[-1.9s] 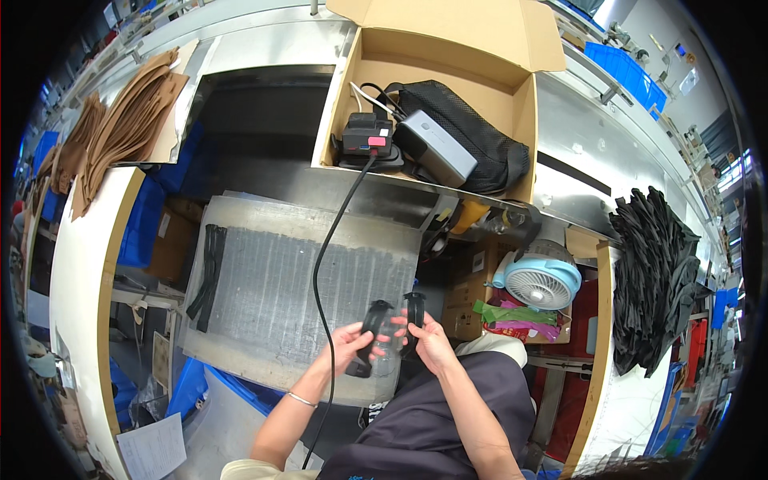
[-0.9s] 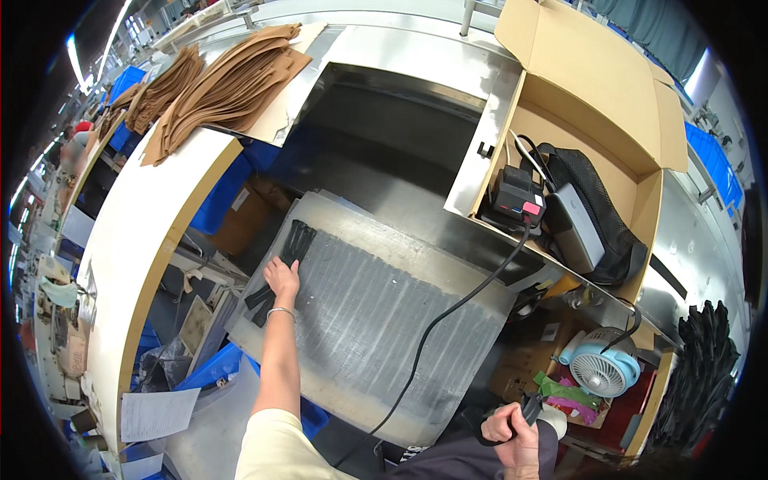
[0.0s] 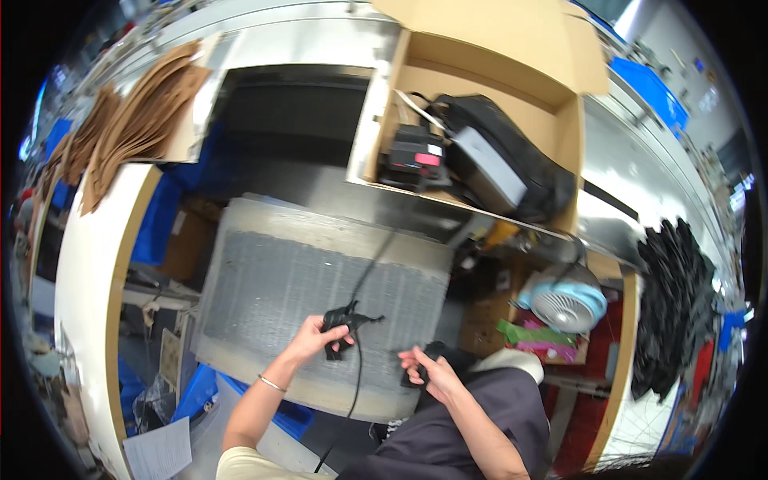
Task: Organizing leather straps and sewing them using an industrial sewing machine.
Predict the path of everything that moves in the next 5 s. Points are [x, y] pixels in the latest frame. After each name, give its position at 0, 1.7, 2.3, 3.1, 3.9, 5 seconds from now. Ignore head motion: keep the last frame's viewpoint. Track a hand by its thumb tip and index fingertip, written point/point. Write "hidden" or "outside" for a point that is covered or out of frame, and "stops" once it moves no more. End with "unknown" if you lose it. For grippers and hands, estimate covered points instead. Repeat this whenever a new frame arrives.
bundle of black straps: [425, 362] [479, 380] [581, 460] outside hidden hidden
translucent plastic sheet: [322, 306] [322, 306] [322, 306] [322, 306] [322, 306] [321, 286]
left hand: [347, 329]/[350, 331] [454, 406]/[452, 407] [314, 308]/[312, 291] outside [276, 373]/[250, 360] [232, 333]/[224, 328]
right hand: [418, 348]/[402, 358] [490, 374]/[473, 353] [572, 472]/[557, 454] outside [511, 468]/[514, 455] [361, 366]/[370, 366]

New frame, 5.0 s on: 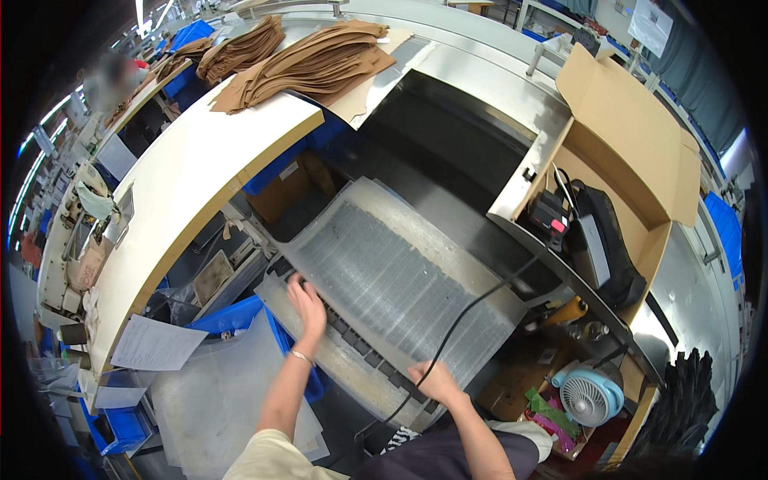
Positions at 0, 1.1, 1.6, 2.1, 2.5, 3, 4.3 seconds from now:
translucent plastic sheet: [402, 288] [422, 259] [434, 255] [431, 245] [443, 245] [427, 238] [422, 306]
left hand: [308, 286]/[302, 278] [348, 255]/[339, 244] [389, 266]/[378, 251] [352, 280]/[343, 265] [413, 289]/[404, 280] [417, 299]/[413, 301] [366, 362]/[358, 336]
right hand: [410, 369]/[416, 373] [443, 356]/[434, 355] [442, 346]/[435, 343] [455, 340]/[449, 339] [470, 339]/[466, 335] [461, 341]/[458, 337] [410, 397]/[411, 373]

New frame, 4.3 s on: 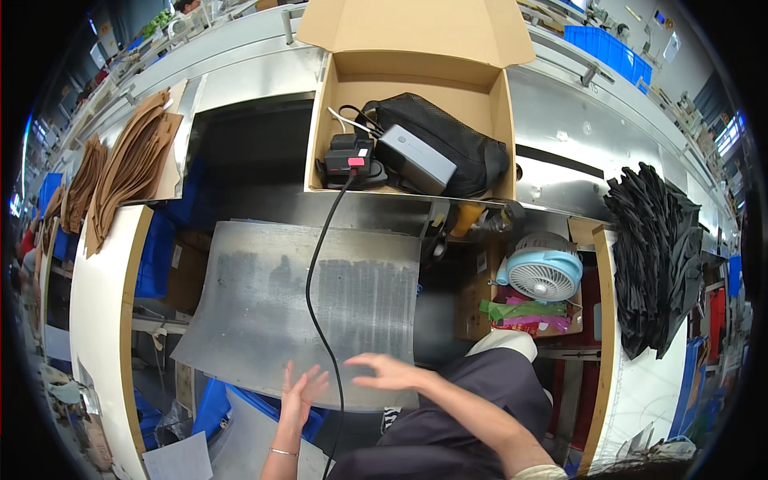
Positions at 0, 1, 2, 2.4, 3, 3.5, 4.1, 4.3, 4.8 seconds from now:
translucent plastic sheet: [306, 306] [294, 311] [274, 320] [263, 329] [286, 340] [264, 474] [262, 472] [253, 454] [253, 454]
bundle of black straps: hidden [389, 343] [394, 325] [384, 333] [387, 333] [391, 333] [391, 333] [391, 333] [404, 331]
left hand: [304, 378]/[291, 359] [229, 349]/[209, 323] [214, 359]/[199, 331] [198, 369]/[174, 341] [250, 417]/[233, 398] outside outside [317, 382]/[319, 381] [394, 324]/[376, 319]
right hand: [357, 384]/[347, 363] [379, 327]/[382, 327] [295, 311]/[295, 309] [368, 331]/[368, 330] [377, 339]/[363, 317] [326, 428]/[314, 406] [409, 366]/[405, 362] [408, 343]/[415, 335] [410, 332]/[408, 327]

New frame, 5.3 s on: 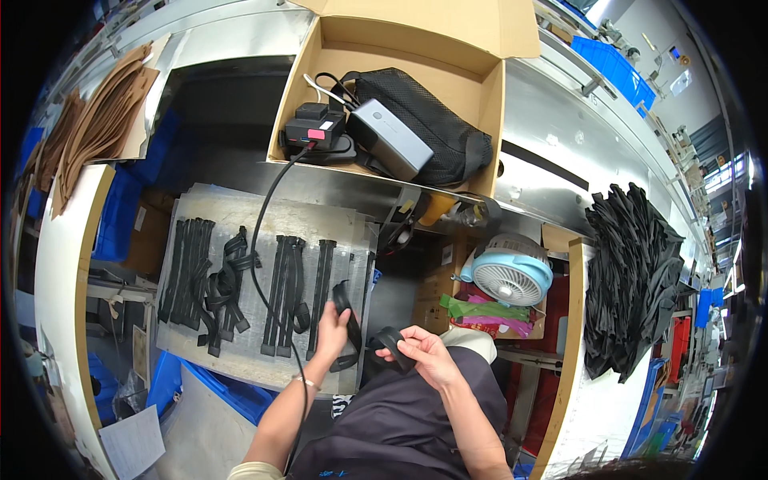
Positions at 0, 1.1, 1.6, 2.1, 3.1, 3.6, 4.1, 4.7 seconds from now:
bundle of black straps: [390, 346] [416, 324] [379, 326] [413, 314] [389, 319] [386, 321] [363, 307] [396, 313]
long black strap: [323, 282] [324, 269] [356, 313] hidden hidden hidden hidden hidden
small bunch of black straps: [284, 295] [284, 295] [284, 295] [284, 295] [284, 295] [290, 275] [332, 319] hidden
left hand: [350, 309]/[346, 307] [328, 274]/[319, 273] [358, 328]/[361, 318] [296, 284]/[286, 286] [296, 297]/[284, 287] [297, 278]/[288, 278] [337, 330]/[337, 327] [326, 362]/[339, 368]
right hand: [401, 341]/[393, 329] [393, 324]/[379, 329] [379, 303]/[353, 313] [395, 314]/[389, 341] [380, 316]/[372, 345] [365, 322]/[359, 333] [352, 309]/[348, 309] [396, 311]/[388, 303]

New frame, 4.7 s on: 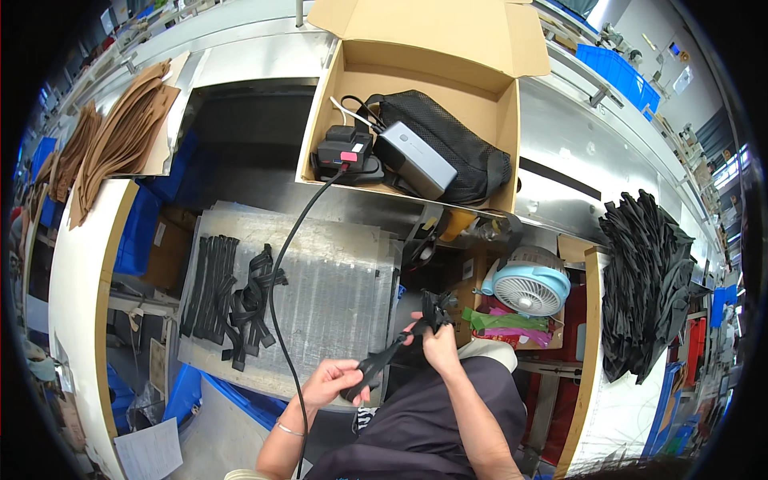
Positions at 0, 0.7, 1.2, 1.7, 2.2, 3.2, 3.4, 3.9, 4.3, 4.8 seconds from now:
bundle of black straps: [422, 326] [421, 348] [434, 345] [414, 344] [357, 345] [395, 351] [411, 334] [395, 336] [437, 347] [409, 329]
tangled black straps: [252, 307] [252, 307] [252, 307] [252, 294] [249, 317] [259, 317] [328, 337] [355, 341] [318, 319] [381, 341]
left hand: [356, 374]/[368, 380] [408, 369]/[416, 339] [389, 370]/[389, 364] [254, 272]/[251, 274] [346, 350]/[361, 353] [278, 306]/[281, 300] [328, 340]/[335, 345] [370, 355]/[378, 356] [320, 322]/[326, 310] [384, 354]/[389, 325]
right hand: [422, 324]/[414, 317] [426, 336]/[408, 343] [423, 338]/[403, 352] [408, 333]/[388, 353] [354, 328]/[338, 340] [391, 354]/[380, 369] [400, 327]/[393, 340] [378, 332]/[381, 342] [427, 344]/[414, 351] [401, 321]/[388, 324]

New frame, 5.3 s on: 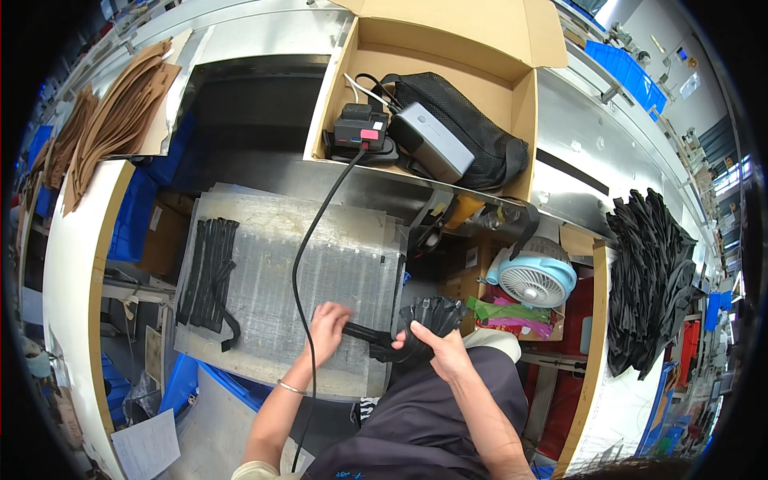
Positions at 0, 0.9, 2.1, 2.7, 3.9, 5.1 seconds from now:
bundle of black straps: [430, 326] [531, 329] [420, 331] [428, 327] [388, 315] [434, 331]
single black strap: [364, 334] [358, 327] [426, 339] hidden hidden hidden
long black strap: hidden hidden hidden hidden [223, 270] [224, 247]
left hand: [345, 319]/[350, 308] [342, 322]/[337, 326] [419, 347]/[435, 337] [406, 359]/[412, 339] [373, 329]/[369, 307] [255, 263]/[250, 263]
right hand: [416, 325]/[410, 323] [526, 328]/[515, 323] [413, 331]/[405, 331] [421, 316]/[412, 316] [391, 301]/[374, 306] [417, 337]/[412, 334]

